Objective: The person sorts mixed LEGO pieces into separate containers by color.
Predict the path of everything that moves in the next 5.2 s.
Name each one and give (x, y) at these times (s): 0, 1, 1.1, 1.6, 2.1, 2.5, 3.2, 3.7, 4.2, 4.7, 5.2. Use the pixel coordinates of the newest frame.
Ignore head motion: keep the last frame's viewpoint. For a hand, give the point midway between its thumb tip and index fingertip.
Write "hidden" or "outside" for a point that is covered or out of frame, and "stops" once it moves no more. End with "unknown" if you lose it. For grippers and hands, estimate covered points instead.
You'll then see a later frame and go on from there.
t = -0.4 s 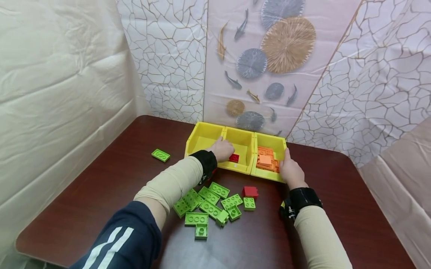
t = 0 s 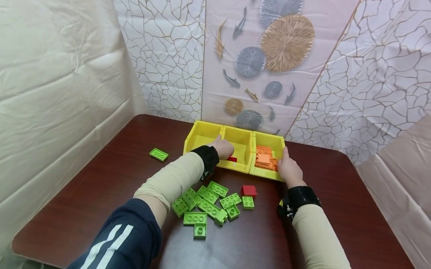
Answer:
long red LEGO brick: hidden (211, 170) (211, 170) (225, 164) (234, 148) (232, 154) stops
long red LEGO brick: hidden hidden hidden hidden hidden hidden (174, 186) (174, 186) (173, 183) (213, 154) (235, 141)
left hand: (229, 155) (212, 173) (211, 173) (225, 163) (235, 146) (231, 151) (218, 152) (178, 179) (177, 180) (215, 148) (236, 137)

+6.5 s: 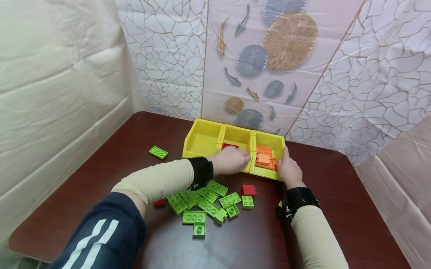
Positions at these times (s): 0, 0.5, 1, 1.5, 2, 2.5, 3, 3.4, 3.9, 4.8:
square red LEGO brick: (249, 190) (250, 189) (243, 158) stops
square red LEGO brick: (180, 174) (180, 174) (180, 174) (180, 174) (180, 174) (180, 174) (180, 174) (181, 173) (227, 151) (226, 152)
left hand: (249, 163) (252, 190) (249, 157) (250, 154) (248, 154) (204, 157) (178, 173) (188, 168) (231, 150) (219, 148)

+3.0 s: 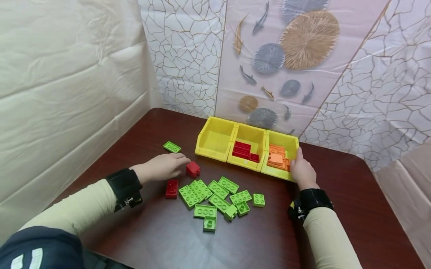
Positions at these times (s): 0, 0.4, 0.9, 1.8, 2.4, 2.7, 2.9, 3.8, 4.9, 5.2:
square red LEGO brick: (193, 170) (194, 169) (241, 149) stops
long red LEGO brick: (172, 189) (172, 189) (172, 189) (172, 189) (170, 188) (170, 189) (176, 177) (245, 144) stops
left hand: (191, 168) (201, 165) (244, 148) (233, 146) (184, 184) (181, 187) (186, 177) (252, 141) (244, 140) (219, 136)

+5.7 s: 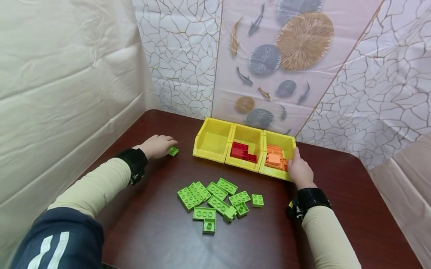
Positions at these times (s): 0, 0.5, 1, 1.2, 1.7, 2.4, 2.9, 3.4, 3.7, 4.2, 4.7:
flat green LEGO plate: (172, 150) (171, 148) (209, 137) (217, 142) (219, 149) (218, 153) stops
left hand: (178, 146) (176, 146) (212, 138) (220, 143) (220, 150) (222, 151) (218, 155) (196, 192) (194, 196) (190, 198) (189, 194)

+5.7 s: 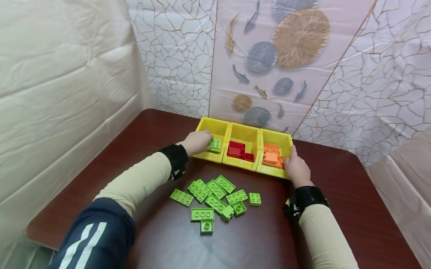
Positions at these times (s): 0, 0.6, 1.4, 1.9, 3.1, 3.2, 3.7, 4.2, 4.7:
flat green LEGO plate: (181, 197) (181, 197) (181, 197) (184, 199) (197, 152) (204, 144) (214, 141) (216, 147) (216, 148)
left hand: (215, 144) (215, 150) (219, 164) (199, 192) (203, 153) (208, 145) (220, 142) (220, 144) (223, 146)

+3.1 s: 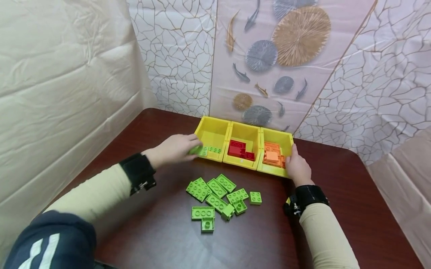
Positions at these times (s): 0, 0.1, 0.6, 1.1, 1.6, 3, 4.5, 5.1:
flat green LEGO plate: (198, 151) (204, 143) (215, 140) (217, 146) stops
flat green LEGO plate: (195, 192) (195, 192) (195, 192) (195, 192) (195, 192) (197, 191) (216, 142) (215, 143)
left hand: (204, 152) (209, 144) (220, 141) (221, 143) (223, 145) (202, 189) (220, 143) (216, 157)

